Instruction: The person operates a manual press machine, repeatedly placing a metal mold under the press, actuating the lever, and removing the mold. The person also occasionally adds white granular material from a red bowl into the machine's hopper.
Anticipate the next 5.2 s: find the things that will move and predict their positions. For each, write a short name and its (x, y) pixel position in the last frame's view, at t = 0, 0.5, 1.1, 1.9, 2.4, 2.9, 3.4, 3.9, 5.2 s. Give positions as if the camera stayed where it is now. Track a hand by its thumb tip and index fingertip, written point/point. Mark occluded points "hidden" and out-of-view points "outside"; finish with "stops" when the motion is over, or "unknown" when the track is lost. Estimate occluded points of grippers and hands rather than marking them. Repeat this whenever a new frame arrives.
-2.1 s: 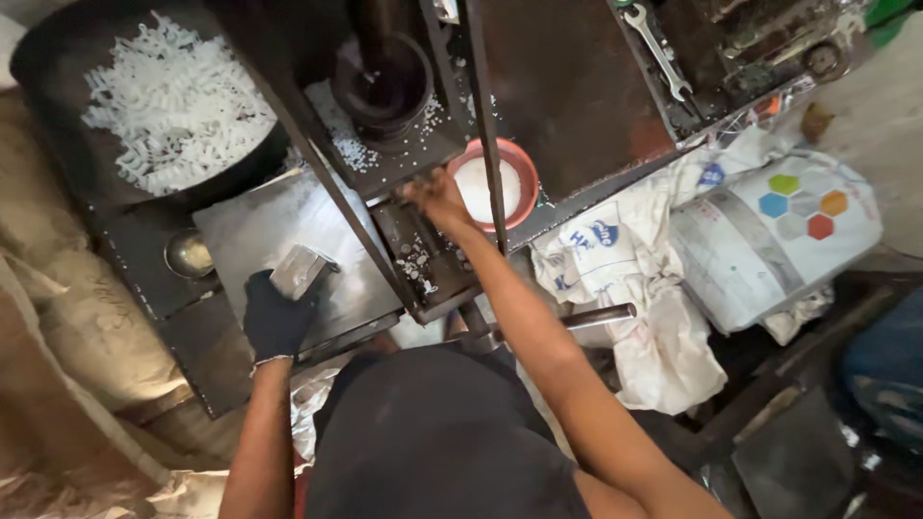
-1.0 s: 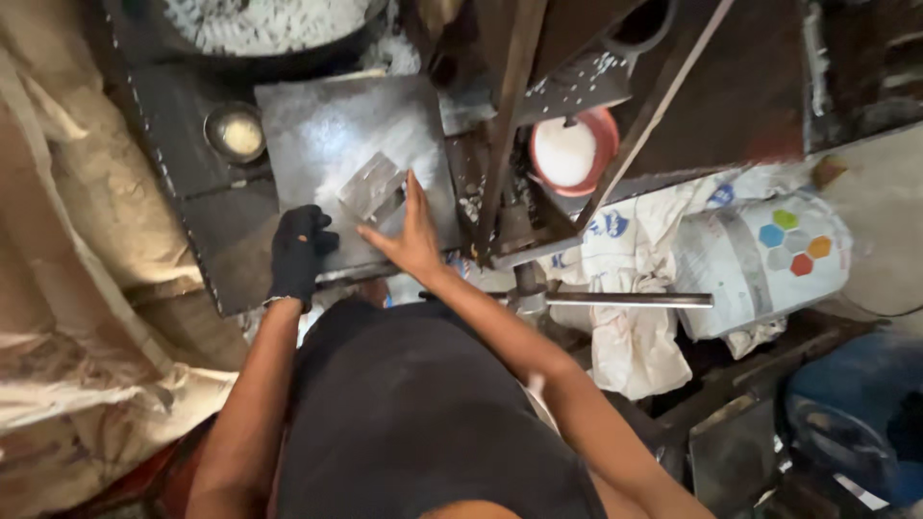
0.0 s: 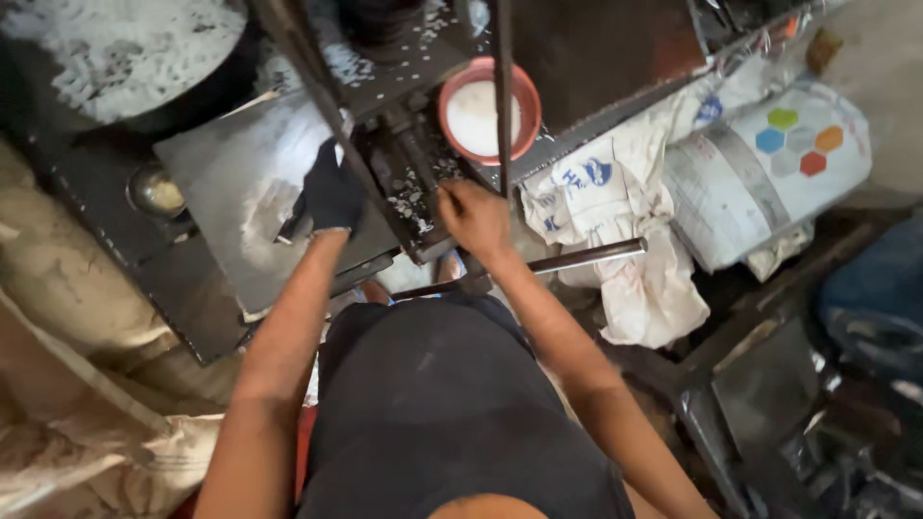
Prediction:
steel mold block with guide pins: (271, 213) (265, 215) (256, 217) (282, 215) (322, 213) (256, 219) (255, 210) (248, 211) (245, 240)
left hand: (349, 154)/(338, 136) (339, 146)/(324, 129) (287, 257)/(227, 196) (278, 196)/(284, 171) (329, 232)/(311, 180) (246, 209)/(224, 176) (207, 181)/(221, 179) (189, 217)/(205, 214) (280, 251)/(256, 255)
right hand: (441, 188)/(444, 182) (436, 160)/(435, 149) (440, 128)/(454, 113) (420, 185)/(429, 190) (415, 192)/(425, 195) (351, 241)/(352, 234) (288, 209)/(291, 214) (334, 219)/(331, 223) (276, 237)/(250, 225)

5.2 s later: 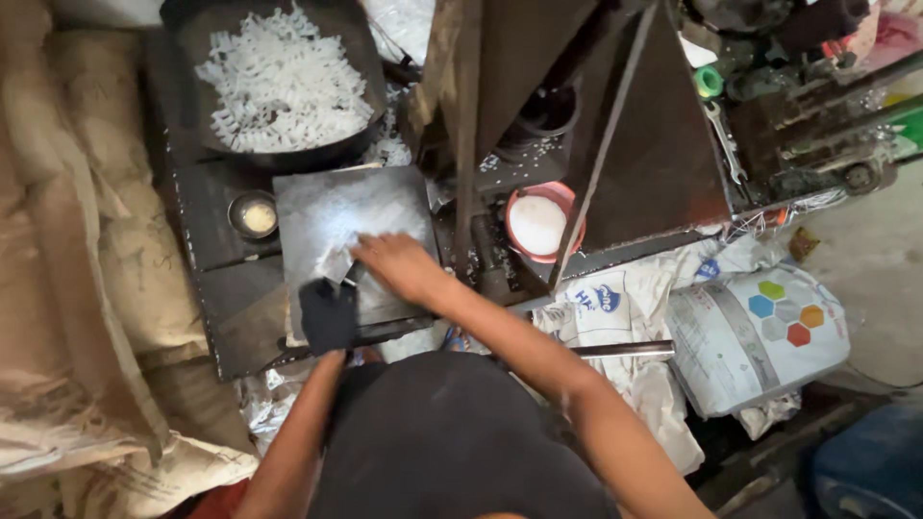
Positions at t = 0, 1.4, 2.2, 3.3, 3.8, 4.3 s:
steel mold block with guide pins: (336, 265) (342, 258) (379, 227) hidden hidden hidden
steel T-bar vise handle: (555, 353) (555, 353) (555, 353) (555, 353) (513, 351) (498, 368)
left hand: (352, 285)/(328, 283) (341, 295)/(327, 282) (386, 256)/(364, 223) (470, 187)/(460, 170) (388, 254)/(396, 255) (406, 353)/(414, 345)
right hand: (373, 268)/(357, 252) (383, 279)/(409, 244) (498, 266)/(500, 259) (510, 244)/(513, 253) (545, 330)/(549, 328) (513, 335)/(494, 343)

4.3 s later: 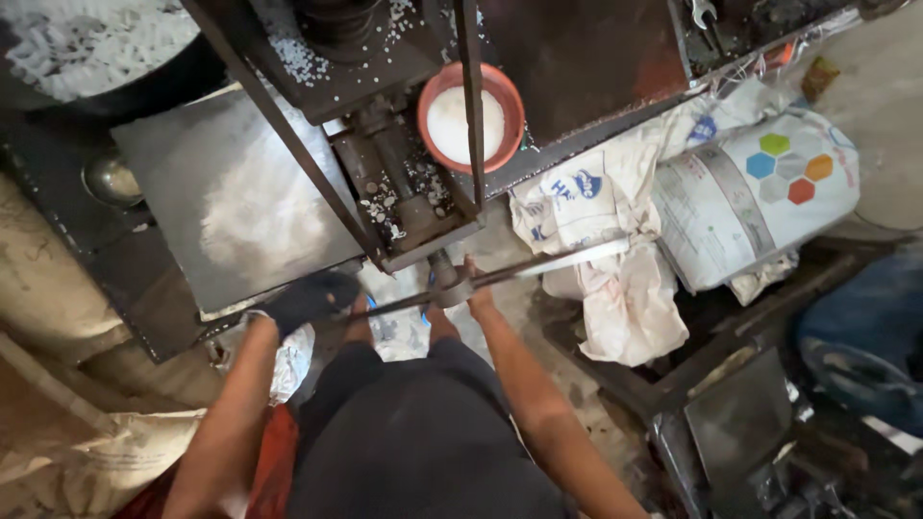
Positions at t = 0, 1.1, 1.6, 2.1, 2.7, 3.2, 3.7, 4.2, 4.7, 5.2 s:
left hand: (339, 298)/(350, 286) (374, 306)/(375, 292) (389, 178)/(398, 182) (382, 195)/(394, 199) (382, 198)/(395, 201) (386, 196)/(395, 209) (374, 194)/(381, 190) (374, 190)/(385, 192) (376, 188)/(385, 188) (379, 185)/(381, 183)
right hand: (464, 254)/(447, 264) (614, 175)/(582, 196) (812, 65)/(853, 52) outside outside outside outside outside outside (462, 91)/(465, 70)

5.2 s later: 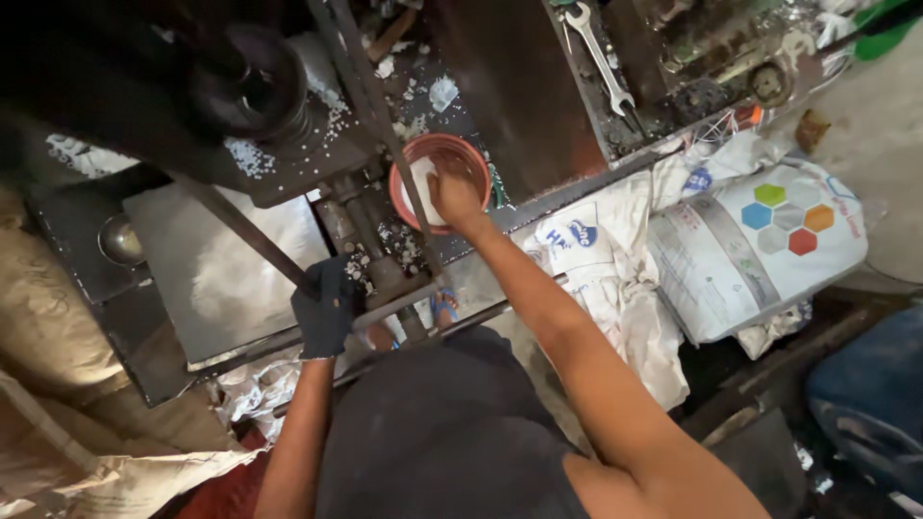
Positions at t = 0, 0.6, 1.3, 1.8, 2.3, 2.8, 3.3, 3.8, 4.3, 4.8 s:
steel T-bar vise handle: (421, 340) (421, 340) (421, 340) (421, 340) (421, 340) (421, 340) (421, 340) (421, 340) (427, 351) (440, 339)
handful of white plastic granules: hidden (429, 183) (489, 133) (361, 34) (320, 60) (282, 83) stops
left hand: (335, 267)/(341, 264) (332, 270)/(338, 267) (347, 274)/(355, 267) (354, 273)/(362, 265) (356, 272)/(362, 269) (345, 273)/(348, 262) (336, 282)/(343, 278) (336, 289)/(330, 281) (338, 396)/(326, 398) (352, 369)/(341, 372)
right hand: (428, 177)/(431, 159) (422, 175)/(428, 190) (490, 99)/(487, 130) outside outside (486, 103)/(481, 131) (462, 203)/(444, 191) (472, 226)/(457, 216) (576, 258)/(570, 275) (609, 253)/(594, 279)

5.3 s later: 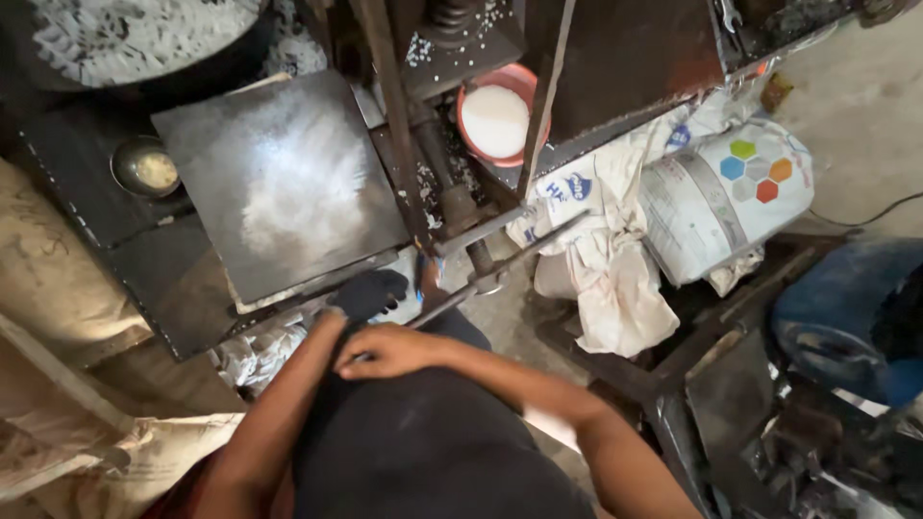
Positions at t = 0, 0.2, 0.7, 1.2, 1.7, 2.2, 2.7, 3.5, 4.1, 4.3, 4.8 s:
steel mold block with guide pins: (371, 127) (371, 127) (371, 127) (347, 129) (321, 132) (276, 207) (276, 207) (276, 207) (283, 204) (281, 222) (304, 220)
flat steel mold end plate: hidden hidden hidden hidden hidden hidden (311, 234) (357, 132) hidden hidden hidden
left hand: (399, 294)/(405, 291) (316, 257)/(322, 250) (348, 218)/(352, 217) (389, 123)/(366, 99) (322, 162)/(287, 131) (241, 242)/(236, 238) (287, 292)/(277, 268) (365, 140)/(355, 121) (304, 226)/(270, 170) (310, 250)/(254, 189) (290, 193)/(304, 180)
right hand: (354, 377)/(347, 370) (336, 331)/(340, 316) (455, 134)/(458, 158) (440, 92)/(434, 98) (452, 102)/(453, 97) (303, 251)/(310, 200) (294, 254)/(314, 185) (451, 191)/(453, 183) (445, 186)/(449, 181) (442, 188)/(447, 183) (451, 185)/(456, 182)

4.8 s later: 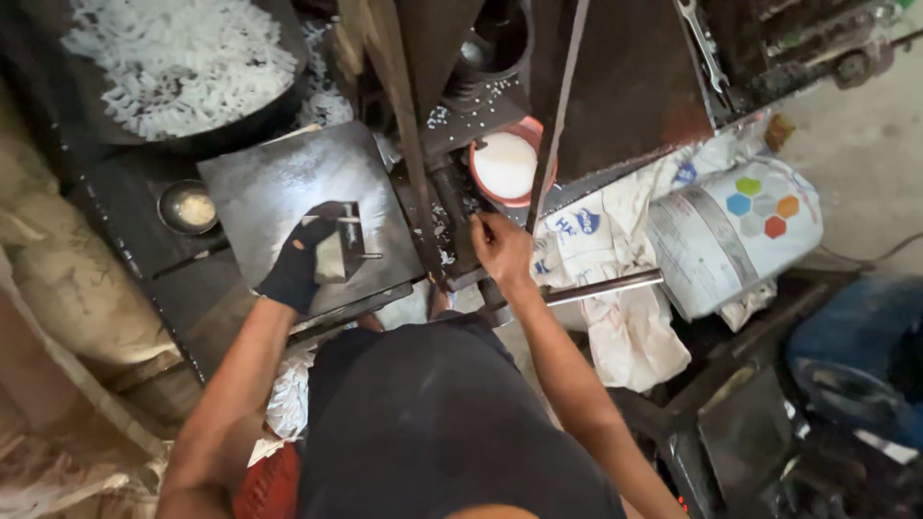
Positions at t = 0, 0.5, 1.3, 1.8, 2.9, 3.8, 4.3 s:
steel mold block with guide pins: (335, 248) (367, 247) (302, 248) (305, 246) (286, 263) (305, 257) (305, 257)
small white molded plastic piece: hidden hidden (337, 278) (326, 253) hidden hidden hidden
left hand: (328, 222)/(339, 211) (375, 267)/(364, 216) (274, 221)/(279, 224) (270, 217)/(276, 218) (317, 274)/(261, 259) (405, 184)/(386, 164) (384, 232)/(366, 223)
right hand: (475, 221)/(479, 219) (472, 230)/(477, 227) (327, 263)/(331, 264) (340, 254)/(338, 258) (295, 242)/(265, 235) (472, 237)/(477, 236) (457, 261)/(457, 256)

